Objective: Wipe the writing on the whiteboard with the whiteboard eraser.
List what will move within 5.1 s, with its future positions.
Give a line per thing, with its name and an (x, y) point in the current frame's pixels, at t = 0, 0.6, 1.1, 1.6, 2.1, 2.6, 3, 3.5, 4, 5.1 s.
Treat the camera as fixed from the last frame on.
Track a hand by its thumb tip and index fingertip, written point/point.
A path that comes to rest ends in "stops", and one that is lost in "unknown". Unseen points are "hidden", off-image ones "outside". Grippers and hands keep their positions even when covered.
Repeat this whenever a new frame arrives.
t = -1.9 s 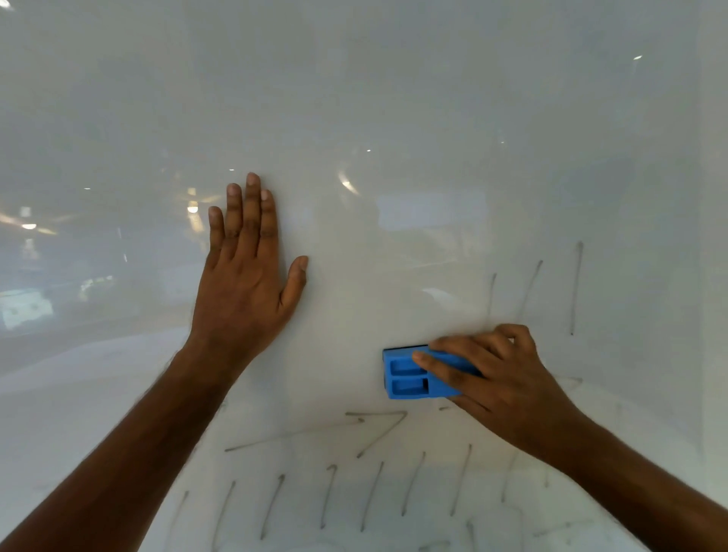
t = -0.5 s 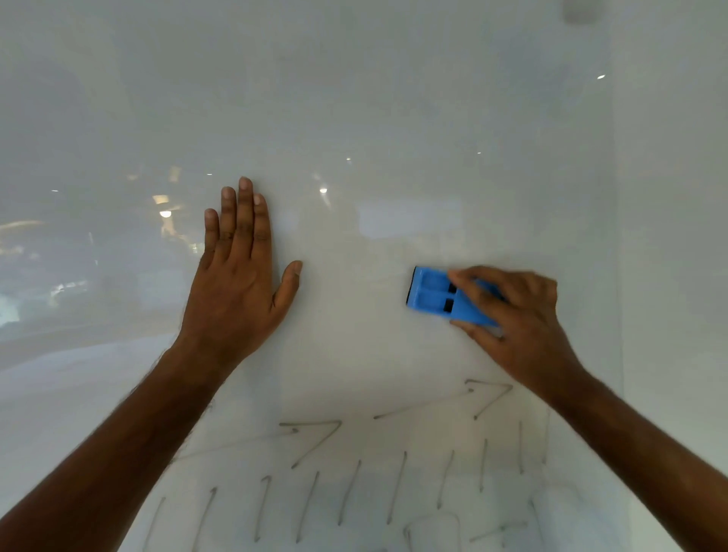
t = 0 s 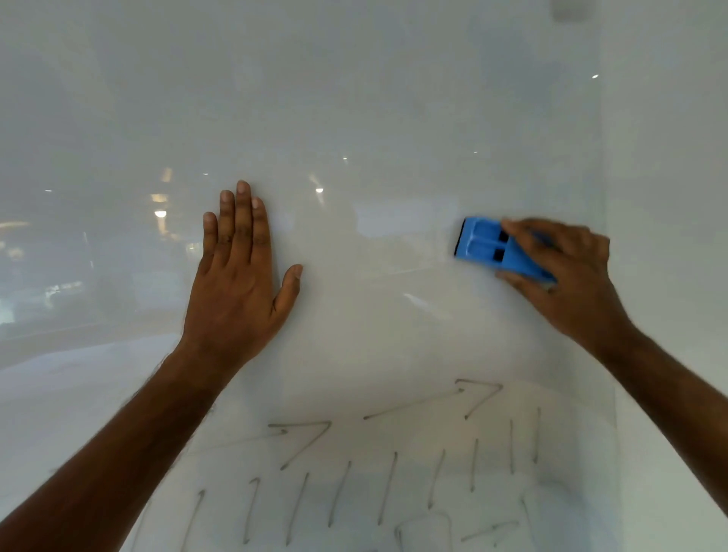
blue whiteboard eraser: (505, 249) (510, 392) (457, 366) (482, 355) (506, 408) (446, 445) (411, 373) (427, 389) (374, 453) (290, 448)
left hand: (293, 259)/(249, 197) (294, 261)/(250, 198) (301, 267)/(254, 208) (309, 295)/(266, 235) (307, 298)/(267, 237) (304, 301)/(268, 240) (305, 302)/(270, 242) (281, 311)/(267, 251) (268, 306)/(240, 245) (266, 306)/(239, 248)
right hand: (503, 273)/(508, 222) (525, 405)/(501, 370) (469, 392)/(456, 350) (485, 375)/(483, 329) (514, 415)/(502, 372) (464, 450)/(438, 419) (419, 393)/(412, 344) (433, 405)/(420, 360) (394, 459)/(364, 423) (312, 463)/(280, 428)

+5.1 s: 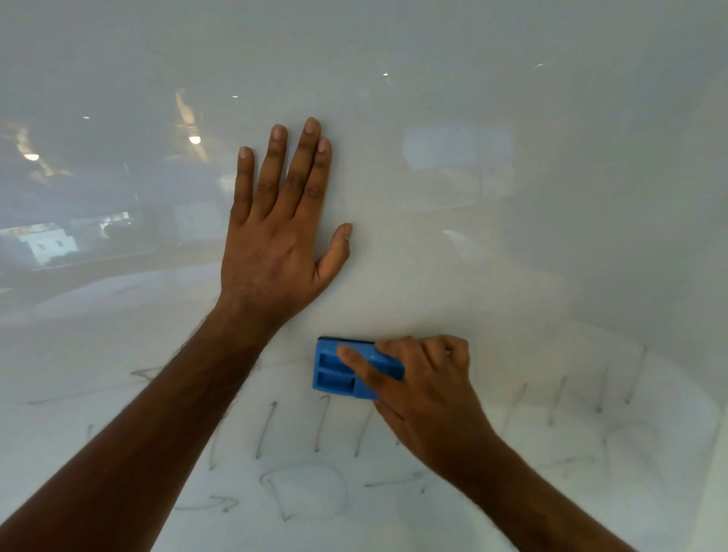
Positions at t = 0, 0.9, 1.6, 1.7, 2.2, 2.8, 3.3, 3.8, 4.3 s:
blue whiteboard eraser: (362, 369) (372, 401) (313, 390) (316, 351) (265, 407) (188, 409) (158, 368) (175, 386) (147, 436)
left hand: (337, 214)/(306, 139) (291, 231)/(271, 153) (137, 226)/(77, 139) (117, 229)/(48, 146) (82, 263)/(13, 184) (51, 286)/outside (29, 300)/outside (26, 302)/outside (9, 300)/outside
right hand: (383, 385)/(353, 349) (393, 402)/(354, 375) (344, 389)/(296, 354) (339, 366)/(297, 320) (298, 408)/(250, 372) (224, 421)/(174, 386) (185, 390)/(141, 336) (197, 402)/(152, 350) (176, 446)/(129, 409)

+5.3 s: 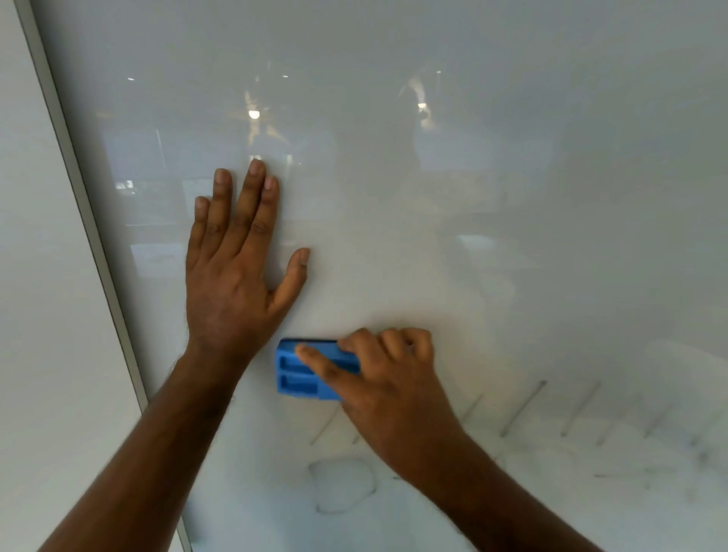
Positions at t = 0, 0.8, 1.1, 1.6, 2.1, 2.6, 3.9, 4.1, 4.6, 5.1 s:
blue whiteboard eraser: (324, 370) (319, 421) (365, 452) (336, 434) (411, 367) (450, 428) (518, 449) (571, 402) (575, 446) (630, 386)
left hand: (292, 241)/(251, 176) (283, 252)/(251, 185) (281, 254)/(249, 187) (279, 257)/(247, 191) (278, 259)/(246, 195) (283, 265)/(244, 201) (432, 284)/(379, 217) (451, 276)/(405, 205) (507, 253)/(463, 181) (549, 258)/(509, 184)
right hand: (347, 376)/(310, 340) (347, 424)/(303, 399) (394, 430)/(350, 422) (369, 432)/(321, 411) (427, 380)/(396, 341) (473, 428)/(433, 403) (545, 446)/(510, 424) (586, 406)/(568, 362) (598, 450)/(570, 426) (639, 409)/(629, 364)

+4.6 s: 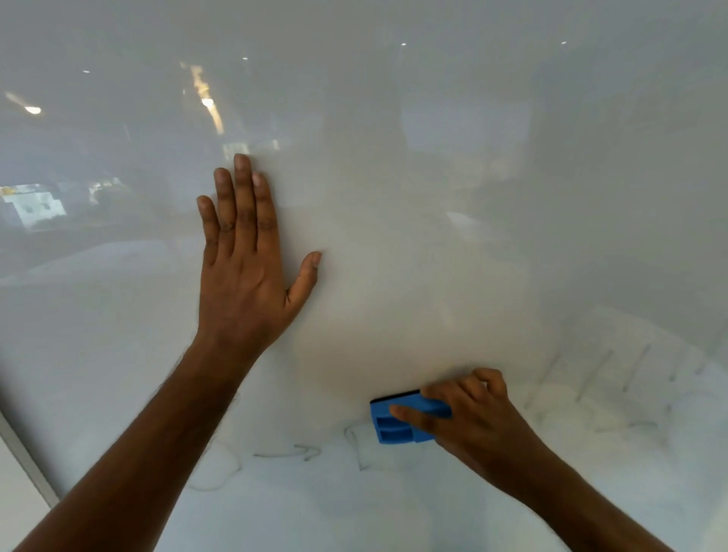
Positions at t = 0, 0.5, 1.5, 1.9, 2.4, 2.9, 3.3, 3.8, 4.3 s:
blue whiteboard eraser: (412, 415) (446, 358) (505, 417) (552, 354) (539, 421) (579, 365) (616, 374) (630, 400) (699, 324)
left hand: (309, 241)/(244, 175) (350, 243)/(289, 176) (402, 246)/(352, 181) (418, 242)/(365, 183) (448, 246)/(395, 186) (490, 242)/(452, 173) (511, 241)/(475, 172) (527, 242)/(491, 176) (531, 247)/(495, 179)
right hand: (441, 418)/(399, 398) (460, 378)/(436, 338) (529, 417)/(500, 393) (560, 367)/(552, 327) (552, 438)/(531, 405) (581, 393)/(576, 349) (626, 383)/(620, 340) (637, 416)/(627, 378) (697, 356)/(702, 310)

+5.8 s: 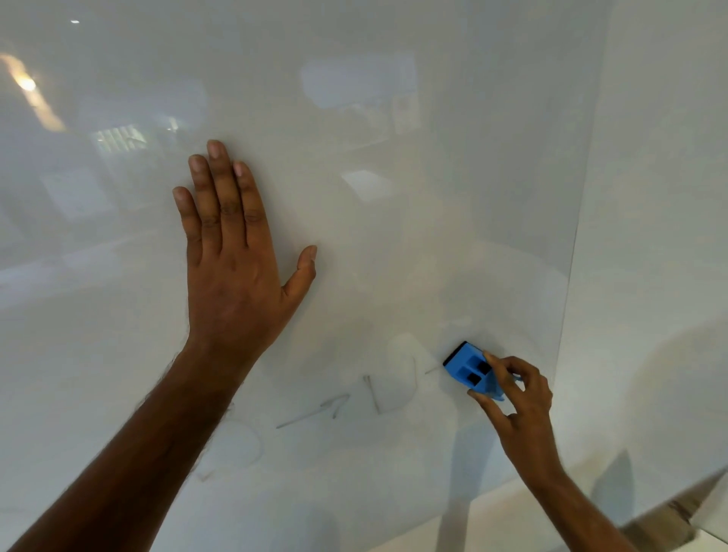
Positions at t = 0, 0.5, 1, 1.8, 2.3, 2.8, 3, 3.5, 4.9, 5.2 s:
blue whiteboard eraser: (480, 371) (470, 342) (458, 345) (382, 343) (399, 365) (361, 423) (349, 378) (335, 431) (257, 474) (194, 425)
left hand: (304, 234)/(222, 165) (304, 240)/(229, 167) (307, 241)/(233, 169) (306, 241)/(234, 171) (307, 242)/(238, 171) (260, 283)/(212, 213) (181, 311)/(96, 249) (55, 353)/outside (36, 381)/outside (36, 382)/outside
right hand: (475, 393)/(486, 355) (470, 368)/(472, 332) (465, 362)/(462, 323) (388, 354)/(376, 320) (401, 374)/(386, 342) (371, 427)/(347, 413) (357, 392)/(338, 360) (353, 427)/(315, 416) (290, 474)/(238, 463) (208, 442)/(180, 406)

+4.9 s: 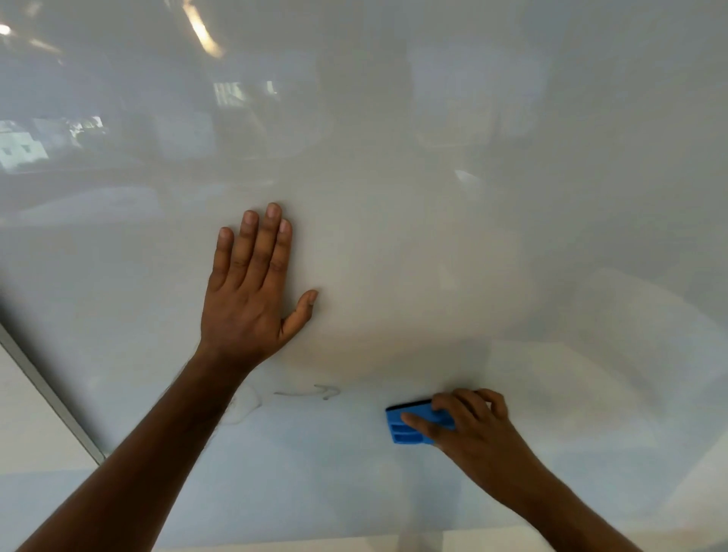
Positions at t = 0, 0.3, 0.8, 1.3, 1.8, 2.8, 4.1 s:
blue whiteboard eraser: (423, 421) (416, 358) (435, 416) (404, 382) (499, 317) (321, 396) (249, 365)
left hand: (308, 279)/(272, 219) (307, 280)/(270, 220) (303, 282)/(270, 223) (302, 284)/(271, 225) (299, 287)/(272, 228) (214, 258)/(164, 193) (205, 262)/(156, 204)
right hand: (447, 431)/(415, 405) (421, 377)/(411, 337) (450, 418)/(428, 394) (412, 396)/(399, 361) (489, 342)/(505, 291) (344, 409)/(315, 382) (254, 375)/(241, 342)

